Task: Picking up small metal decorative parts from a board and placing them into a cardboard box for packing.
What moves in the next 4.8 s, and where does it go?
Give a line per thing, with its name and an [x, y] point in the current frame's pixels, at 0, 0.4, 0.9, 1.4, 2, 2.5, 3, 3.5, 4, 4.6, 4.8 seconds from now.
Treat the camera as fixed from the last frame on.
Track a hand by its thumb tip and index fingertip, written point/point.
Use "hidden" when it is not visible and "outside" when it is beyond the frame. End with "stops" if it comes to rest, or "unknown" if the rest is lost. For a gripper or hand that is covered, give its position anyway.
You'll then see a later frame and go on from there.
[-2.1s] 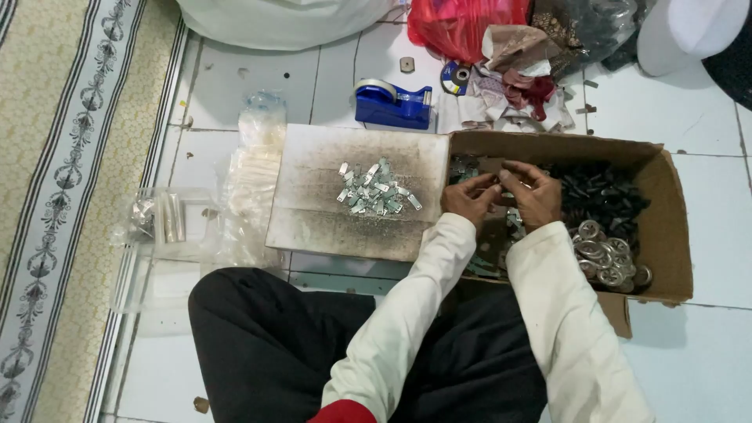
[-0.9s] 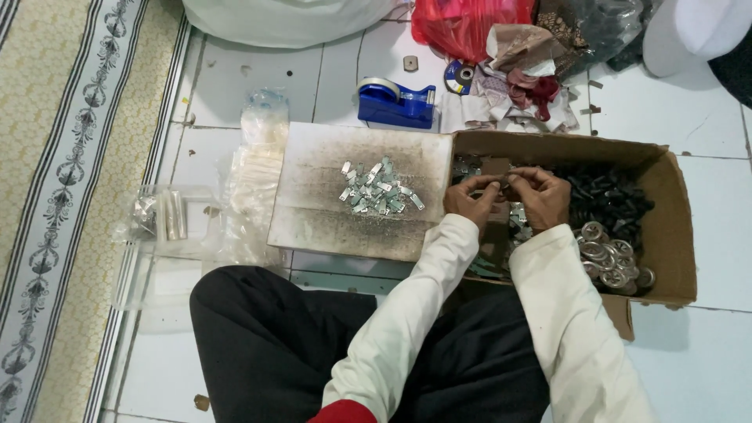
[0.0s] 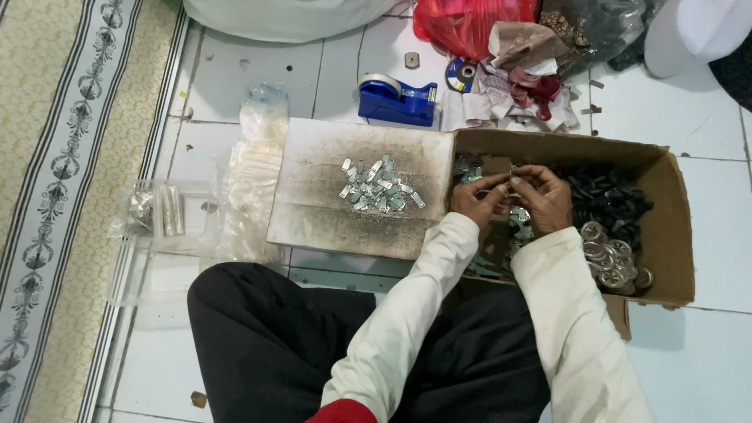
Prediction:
small silver metal plate: [510, 174] [506, 176] [505, 179] [505, 178] [490, 182] [433, 171] [366, 171] hidden hidden hidden hidden
small silver metal plate: hidden hidden hidden hidden [514, 177] [478, 169] [410, 182] hidden hidden hidden hidden
left hand: [506, 186]/[507, 176] [507, 185]/[506, 177] [504, 185]/[504, 178] [501, 181]/[506, 179] [481, 182]/[485, 178] [429, 175]/[429, 171] [370, 181]/[367, 171] [494, 202]/[496, 199] [475, 205]/[477, 207] [482, 209]/[483, 207] [501, 191]/[505, 187]
right hand: [513, 180]/[518, 169] [511, 179]/[514, 167] [504, 182]/[513, 169] [509, 181]/[515, 168] [519, 176]/[523, 162] [476, 173]/[483, 164] [409, 190]/[412, 177] [505, 197]/[506, 186] [495, 191]/[498, 193] [502, 187]/[512, 176] [522, 173]/[528, 168]

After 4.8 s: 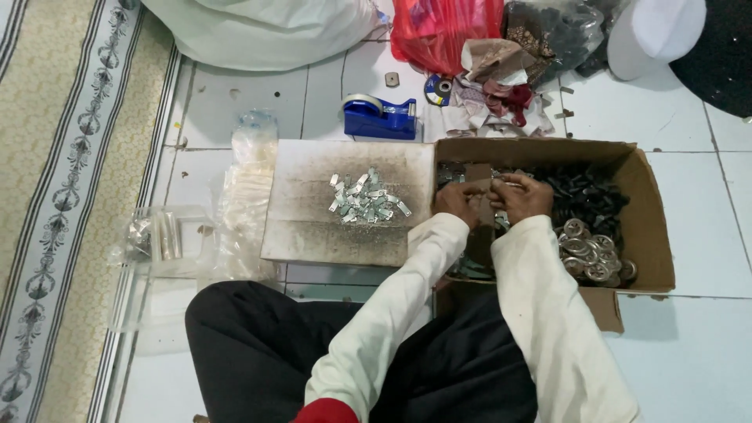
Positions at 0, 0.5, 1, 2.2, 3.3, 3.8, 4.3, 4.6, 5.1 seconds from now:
small silver metal plate: [483, 192] [475, 168] [387, 188] hidden hidden hidden hidden hidden hidden
small silver metal plate: [496, 177] [498, 173] [440, 196] hidden hidden hidden hidden hidden hidden
left hand: [477, 198]/[480, 194] [472, 174]/[471, 165] [391, 193]/[389, 187] [461, 204]/[458, 207] [456, 187]/[457, 176] [455, 187]/[458, 176] [456, 186]/[457, 175] [451, 179]/[450, 169] [443, 180]/[444, 176]
right hand: [494, 180]/[500, 176] [500, 177]/[508, 172] [442, 199]/[440, 190] [469, 193]/[473, 199] [476, 204]/[470, 190] [471, 215]/[474, 201] [468, 211]/[469, 209] [463, 193]/[459, 188] [464, 187]/[468, 179]

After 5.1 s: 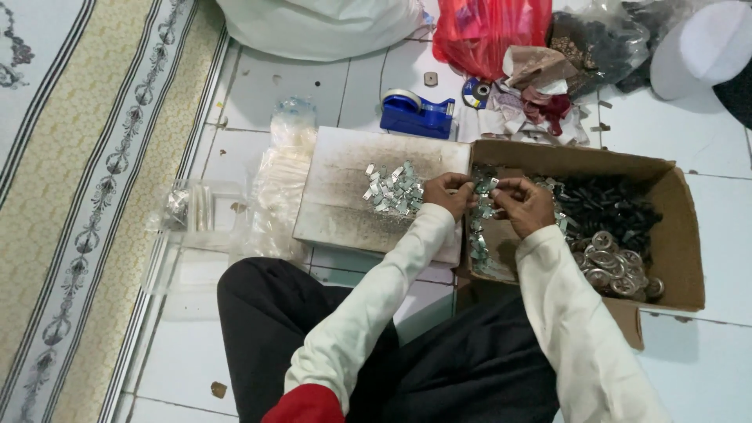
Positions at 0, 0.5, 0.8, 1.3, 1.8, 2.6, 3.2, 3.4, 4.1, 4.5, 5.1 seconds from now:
small clear plastic bag: hidden hidden hidden hidden [289, 184] [281, 182] [327, 200] [329, 191] [343, 206] [339, 210] [347, 208]
small silver metal plate: [493, 183] [426, 195] hidden hidden hidden hidden hidden hidden hidden hidden hidden
left hand: [472, 183]/[472, 180] [395, 183]/[394, 180] [378, 204]/[375, 199] [369, 210]/[368, 209] [282, 186]/[277, 185] [272, 171]/[271, 167] [299, 186]/[305, 183] [301, 178]/[303, 165] [336, 170]/[339, 168] [325, 186]/[329, 174] [335, 194]/[335, 186]
right hand: [493, 192]/[497, 184] [429, 199]/[428, 190] [435, 208]/[437, 202] [394, 228]/[394, 221] [314, 200]/[304, 190] [274, 176]/[272, 158] [343, 180]/[342, 160] [360, 175]/[365, 153] [325, 188]/[336, 180] [332, 186]/[350, 179] [354, 204]/[369, 194]

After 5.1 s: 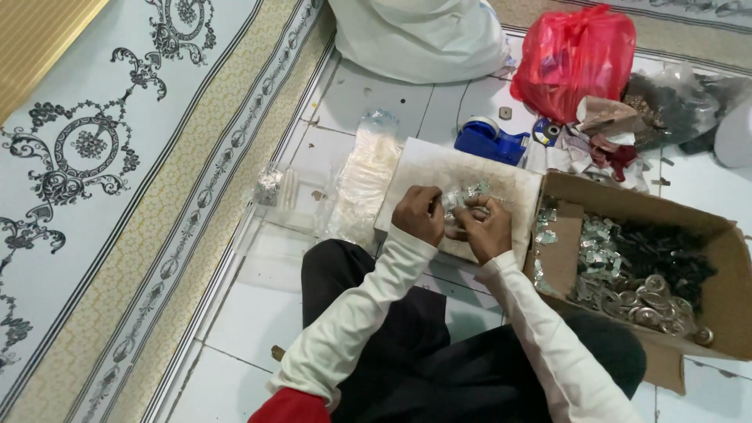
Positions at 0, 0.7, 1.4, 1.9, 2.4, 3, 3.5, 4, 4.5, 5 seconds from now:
small clear plastic bag: [444, 211] [435, 197] [425, 192] stops
small silver metal plate: hidden hidden [495, 208] [497, 206] [473, 188] hidden hidden hidden hidden hidden
small silver metal plate: hidden hidden hidden hidden hidden hidden hidden [501, 214] [492, 176] [470, 188]
left hand: [436, 198]/[438, 192] [440, 197]/[441, 195] [448, 196]/[446, 194] [455, 193]/[453, 190] [461, 191]/[459, 188] [455, 186]/[454, 184] [456, 188]/[455, 187] [456, 190]/[455, 189] [460, 190]/[460, 188] [462, 186]/[462, 186]
right hand: [453, 209]/[465, 204] [472, 218]/[459, 206] [489, 215]/[494, 207] [500, 209]/[506, 205] [478, 195]/[479, 185] [509, 186]/[510, 178] [490, 223]/[502, 214] [501, 218]/[506, 215] [490, 183]/[496, 176] [477, 192]/[474, 184]

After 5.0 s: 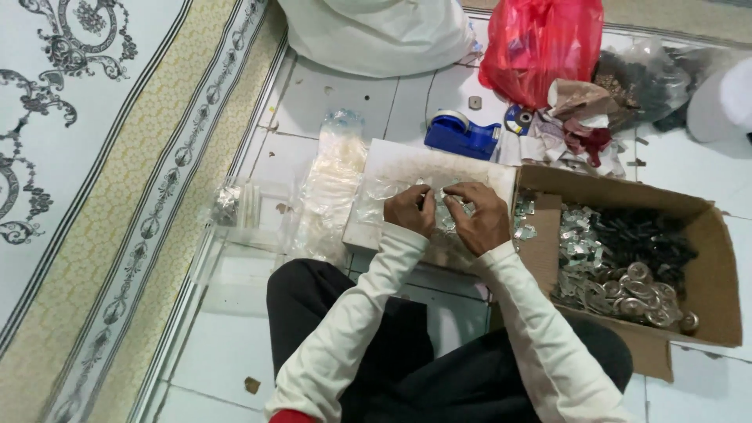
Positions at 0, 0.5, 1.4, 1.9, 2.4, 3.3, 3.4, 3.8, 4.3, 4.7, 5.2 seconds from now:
right hand: [447, 198]/[443, 190] [454, 212]/[468, 189] [477, 192]/[478, 190] [456, 194]/[455, 189] [484, 189]/[487, 180] [470, 223]/[474, 216] [470, 230]/[477, 215] [470, 222]/[471, 210] [471, 220]/[470, 203] [469, 217]/[470, 207] [478, 213]/[480, 203]

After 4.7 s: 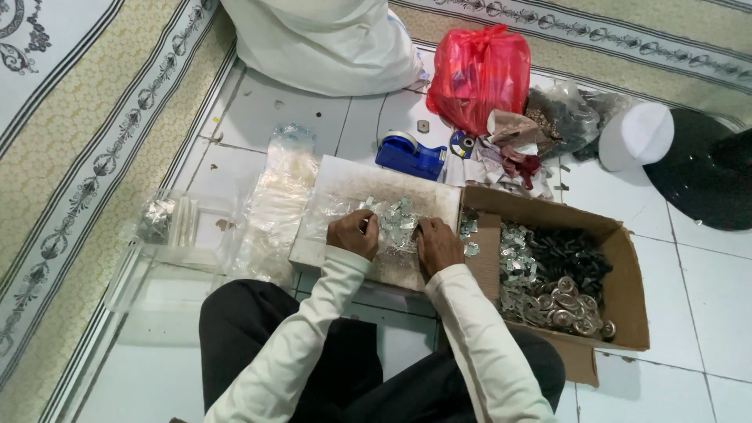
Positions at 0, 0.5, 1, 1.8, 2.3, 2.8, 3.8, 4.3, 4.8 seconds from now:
right hand: [419, 235]/[420, 225] [428, 232]/[429, 221] [405, 218]/[412, 208] [430, 209]/[430, 202] [405, 231]/[408, 221] [409, 230]/[415, 225] [399, 220]/[393, 211] [415, 240]/[419, 218] [417, 231]/[422, 225]

